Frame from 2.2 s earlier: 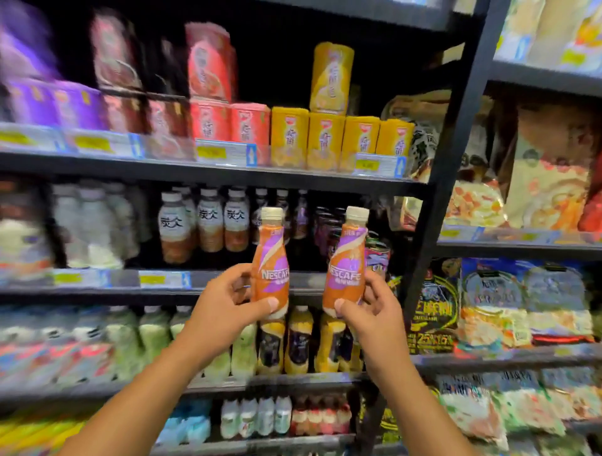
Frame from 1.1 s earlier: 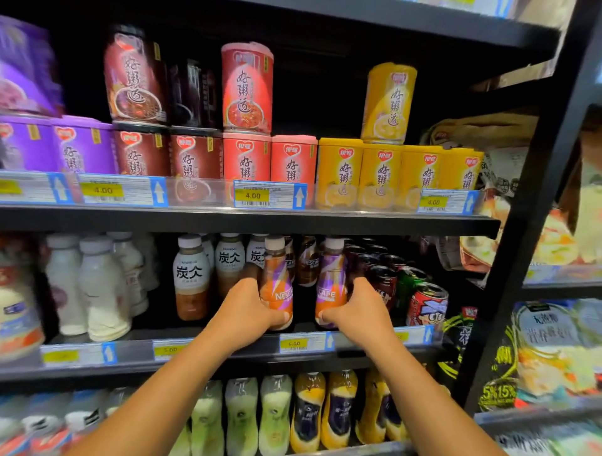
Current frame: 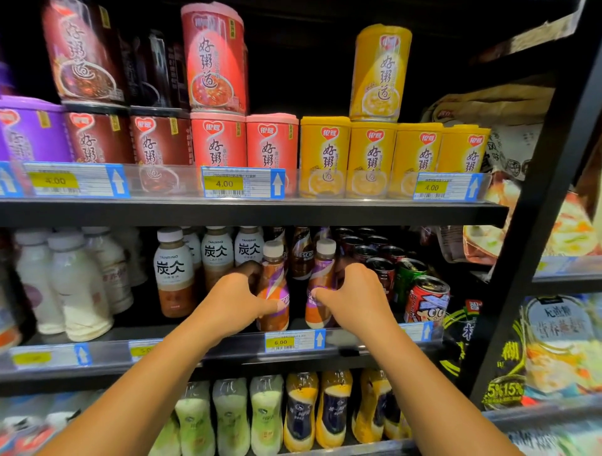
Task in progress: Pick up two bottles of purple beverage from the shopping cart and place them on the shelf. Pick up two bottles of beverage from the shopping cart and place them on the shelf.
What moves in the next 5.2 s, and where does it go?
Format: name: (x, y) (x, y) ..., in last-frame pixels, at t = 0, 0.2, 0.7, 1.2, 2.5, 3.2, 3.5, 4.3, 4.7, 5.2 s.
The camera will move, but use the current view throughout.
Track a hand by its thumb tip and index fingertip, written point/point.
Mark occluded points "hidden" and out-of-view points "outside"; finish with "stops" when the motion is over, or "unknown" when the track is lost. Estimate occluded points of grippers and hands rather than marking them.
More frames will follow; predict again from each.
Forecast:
purple and orange Nescafe bottle: (273, 287) (274, 287) (273, 286) (273, 287) (334, 261) (337, 261) stops
purple and orange Nescafe bottle: (321, 284) (326, 273) (329, 257) (329, 255) hidden hidden hidden (322, 261) (322, 261) hidden
left hand: (286, 301)/(273, 280) (285, 301)/(272, 278) (285, 299)/(271, 283) (285, 300)/(273, 278) (332, 276)/(330, 256) (336, 271)/(331, 253) (334, 272)/(329, 254) (191, 363)/(181, 306) outside/(215, 363) outside
right hand: (317, 289)/(338, 293) (328, 275)/(333, 273) (329, 247)/(336, 243) (332, 244)/(338, 238) (351, 367)/(347, 319) (355, 371)/(349, 318) (358, 371)/(350, 317) (323, 358)/(337, 303) outside/(382, 387) outside

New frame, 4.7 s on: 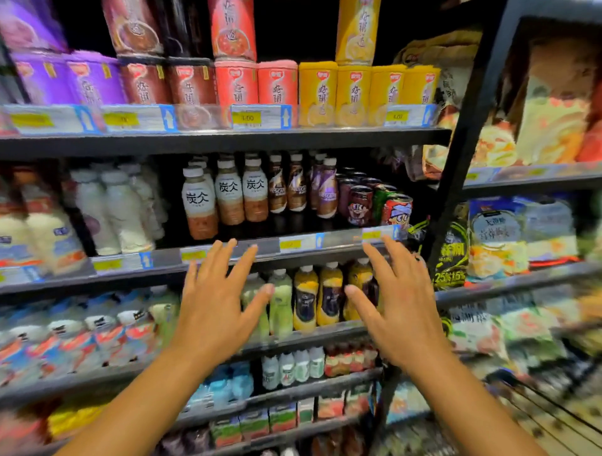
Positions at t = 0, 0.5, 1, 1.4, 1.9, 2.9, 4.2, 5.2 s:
white and brown latte bottle: hidden hidden outside outside outside outside outside (335, 224)
brown Nescafe bottle: hidden hidden outside outside outside outside outside (403, 225)
left hand: (268, 282)/(254, 244) (522, 350)/(495, 310) outside outside outside/(584, 427) outside outside/(596, 294) (346, 239)/(325, 211)
right hand: (352, 283)/(365, 244) outside outside outside outside outside outside (388, 255)/(412, 221)

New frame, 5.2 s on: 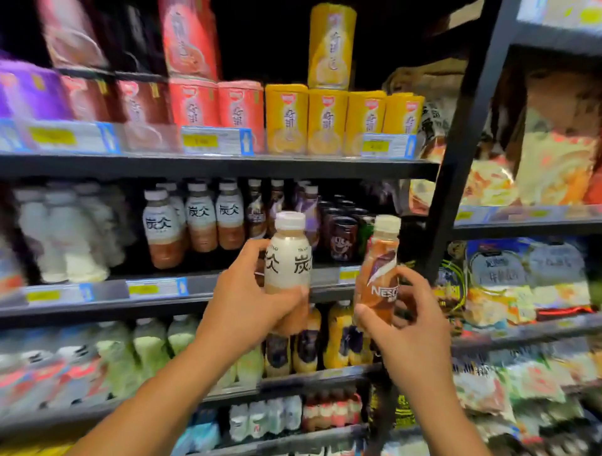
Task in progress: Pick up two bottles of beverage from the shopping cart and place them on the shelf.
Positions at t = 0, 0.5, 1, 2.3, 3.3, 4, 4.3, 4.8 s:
white and brown latte bottle: (288, 273) (176, 240) (191, 229) (194, 232) (193, 227) (191, 226) (191, 226) (179, 221)
brown Nescafe bottle: (379, 273) (280, 243) (278, 227) (282, 240) (278, 238) (265, 226) stops
left hand: (307, 288)/(285, 252) (199, 251)/(180, 228) (211, 240)/(186, 224) (203, 236)/(182, 240) (196, 230)/(187, 209) (195, 229)/(187, 210) (196, 229)/(186, 209) (187, 228)/(170, 239)
right hand: (358, 309)/(387, 270) (261, 269)/(284, 228) (265, 243)/(285, 233) (263, 250)/(284, 247) (269, 250)/(284, 254) (254, 228)/(268, 217) (258, 230)/(268, 216) (253, 227)/(274, 207)

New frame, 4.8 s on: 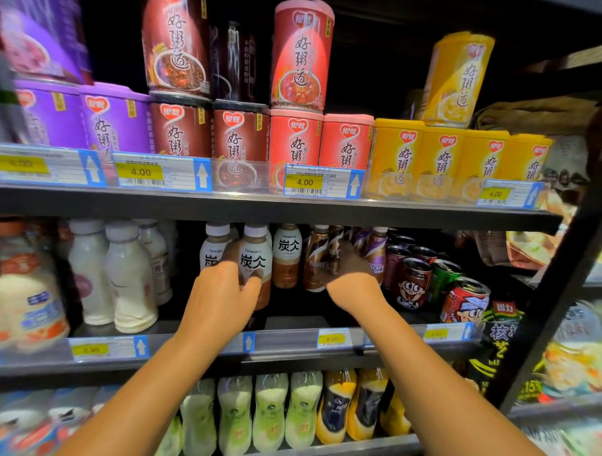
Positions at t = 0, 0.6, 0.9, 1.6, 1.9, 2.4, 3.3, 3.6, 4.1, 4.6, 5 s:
left hand: (255, 271)/(237, 284) (436, 368)/(430, 318) outside outside outside outside outside outside outside outside outside
right hand: (320, 268)/(339, 245) (491, 392)/(505, 348) outside outside outside outside outside outside outside outside outside

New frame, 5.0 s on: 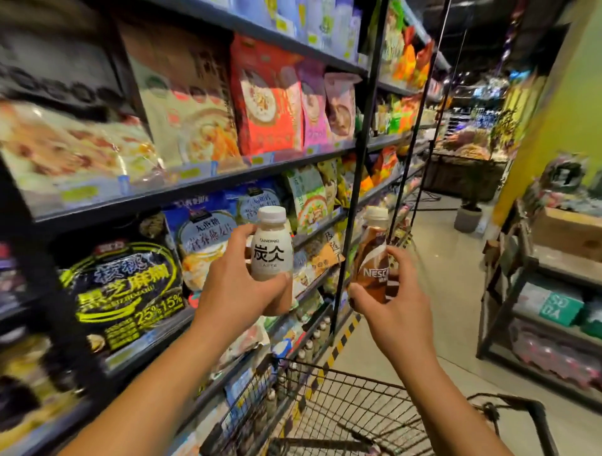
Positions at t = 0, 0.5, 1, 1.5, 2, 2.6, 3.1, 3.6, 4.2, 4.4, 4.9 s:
white and brown latte bottle: (272, 260) outside hidden hidden hidden outside outside outside outside outside outside
brown Nescafe bottle: (371, 260) (103, 261) outside outside outside outside outside outside outside outside outside
left hand: (286, 275)/(263, 231) outside unknown
right hand: (352, 285)/(380, 248) (97, 309)/(128, 247) outside outside outside outside outside outside outside outside outside

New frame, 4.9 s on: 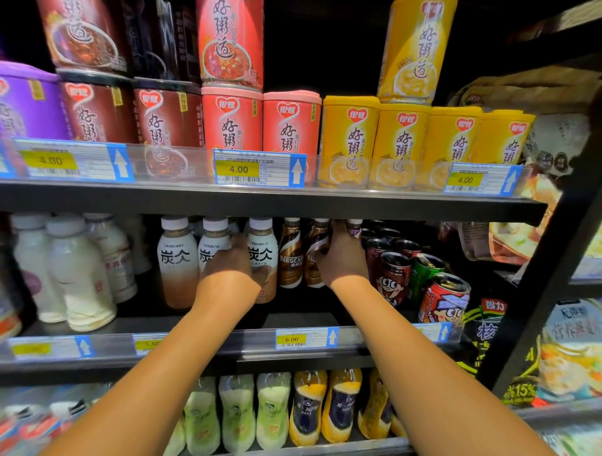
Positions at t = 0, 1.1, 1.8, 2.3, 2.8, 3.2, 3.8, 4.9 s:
white and brown latte bottle: (262, 260) (279, 275) hidden hidden hidden hidden hidden hidden
brown Nescafe bottle: (318, 254) (342, 268) hidden hidden hidden hidden hidden hidden
left hand: (267, 264)/(245, 248) (463, 397)/(455, 329) outside outside outside outside outside outside
right hand: (318, 251)/(329, 222) (519, 424)/(546, 375) unknown

